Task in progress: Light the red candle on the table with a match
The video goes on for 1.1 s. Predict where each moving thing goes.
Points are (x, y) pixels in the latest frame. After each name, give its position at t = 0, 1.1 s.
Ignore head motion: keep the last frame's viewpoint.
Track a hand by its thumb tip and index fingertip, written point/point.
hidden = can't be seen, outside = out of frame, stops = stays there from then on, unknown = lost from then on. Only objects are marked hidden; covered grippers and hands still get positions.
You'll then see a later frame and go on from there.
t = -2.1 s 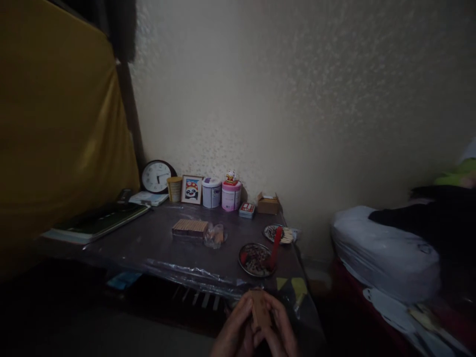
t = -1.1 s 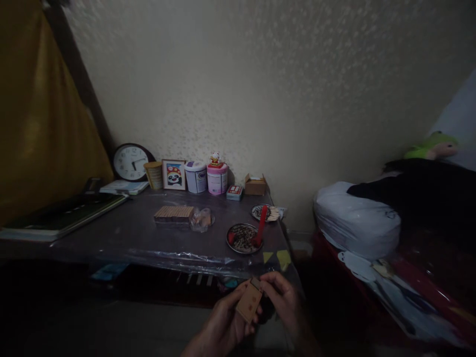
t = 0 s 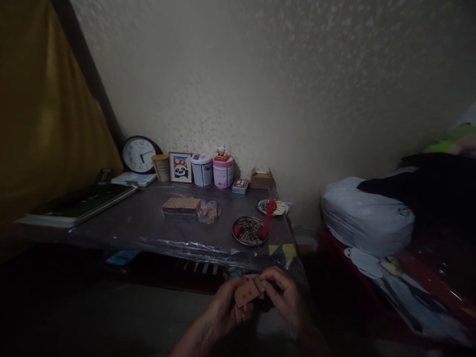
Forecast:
right hand: (262, 279)/(260, 285) (261, 294)/(256, 297)

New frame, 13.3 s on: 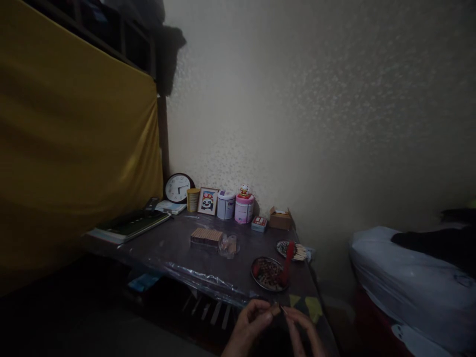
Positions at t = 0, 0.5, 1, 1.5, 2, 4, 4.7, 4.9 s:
small brown matchbox: (274, 313) (273, 312) (273, 312) (272, 310) (269, 310) stops
wooden matchstick: hidden hidden (280, 307) (281, 305) (300, 300) (308, 297) (307, 275) (308, 269)
left hand: (269, 316)/(269, 310) (267, 313)/(269, 313) (268, 309)/(271, 312) (267, 311)/(270, 310) (265, 310)/(269, 312) (262, 307)/(267, 309) stops

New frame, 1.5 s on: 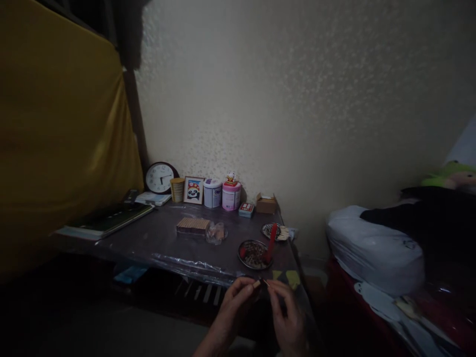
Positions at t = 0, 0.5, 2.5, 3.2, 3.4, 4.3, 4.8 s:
wooden matchstick: (264, 282) (282, 275) (289, 272) (288, 254) (289, 248) (286, 228) (283, 226)
right hand: (275, 294)/(270, 290) (289, 281)/(286, 279) (300, 276)/(295, 276) (298, 255)/(295, 257) (298, 250)/(296, 252) (292, 233)/(294, 233) (289, 230)/(291, 230)

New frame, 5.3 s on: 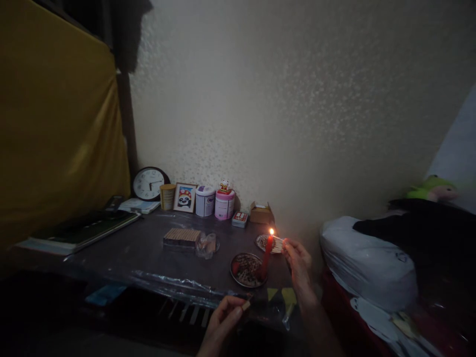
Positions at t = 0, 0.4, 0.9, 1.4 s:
wooden matchstick: (277, 237) (278, 237) (278, 238) (301, 231)
right hand: (284, 242)/(285, 242) (284, 242)/(285, 241) (285, 242)/(285, 243) (314, 236)/(315, 239)

